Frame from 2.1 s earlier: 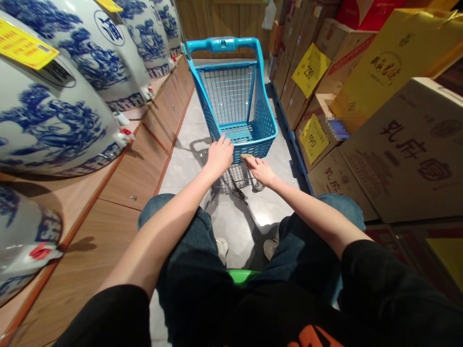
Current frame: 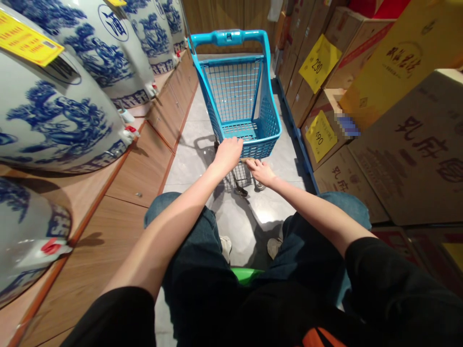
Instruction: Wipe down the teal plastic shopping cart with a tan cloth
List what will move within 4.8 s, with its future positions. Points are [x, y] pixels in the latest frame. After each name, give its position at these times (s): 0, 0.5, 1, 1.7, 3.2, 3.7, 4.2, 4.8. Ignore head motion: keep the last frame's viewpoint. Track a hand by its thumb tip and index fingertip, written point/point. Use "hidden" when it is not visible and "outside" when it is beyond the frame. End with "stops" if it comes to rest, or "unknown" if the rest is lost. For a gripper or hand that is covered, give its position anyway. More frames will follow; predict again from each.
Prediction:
tan cloth: [249, 162] [249, 156] [249, 153] [250, 149] [252, 162] [250, 161] [250, 157] [248, 156]
right hand: [254, 172]/[247, 170] [254, 166]/[245, 161] [254, 163]/[246, 158] [257, 163]/[248, 157] [254, 169]/[247, 165] [253, 169]/[246, 163] [251, 168]/[244, 163] [247, 163]/[240, 157]

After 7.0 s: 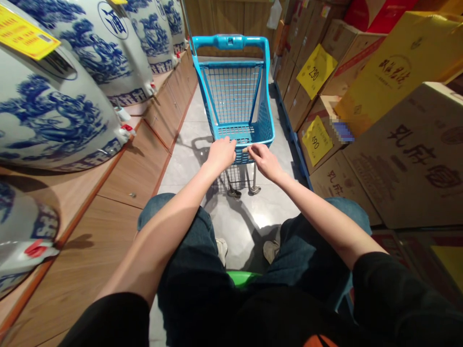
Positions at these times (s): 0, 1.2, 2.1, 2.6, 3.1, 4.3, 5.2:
tan cloth: [248, 149] [246, 157] [247, 153] [250, 155] hidden [249, 163] [261, 168]
left hand: [232, 150]/[233, 145] [235, 152]/[238, 147] [235, 152]/[238, 148] [235, 151]/[238, 148] [235, 151]/[238, 148] [236, 153]/[238, 149] [244, 154]/[243, 154]
right hand: [249, 155]/[244, 152] [248, 164]/[242, 160] stops

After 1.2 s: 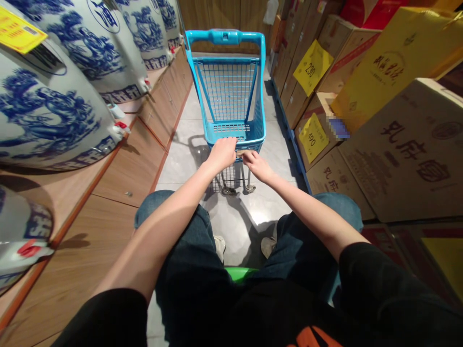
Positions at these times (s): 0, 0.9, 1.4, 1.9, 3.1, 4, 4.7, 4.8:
teal plastic shopping cart: [228, 99] [228, 100] [229, 101] [230, 102] [230, 106] stops
tan cloth: [244, 154] [244, 150] [247, 152] hidden [247, 160] [258, 165] [253, 166] [252, 171]
left hand: [232, 149]/[235, 145] [232, 149]/[235, 146] [232, 148]/[235, 146] [232, 149]/[235, 145] [233, 151]/[235, 146] [241, 151]/[240, 151] [243, 153]/[241, 157] [243, 153]/[241, 157]

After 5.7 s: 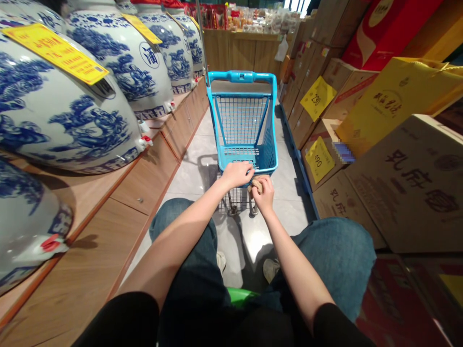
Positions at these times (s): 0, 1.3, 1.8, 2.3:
right hand: [255, 188]/[254, 185] [265, 181]/[265, 181] [265, 182]/[265, 182] [268, 181]/[269, 182]

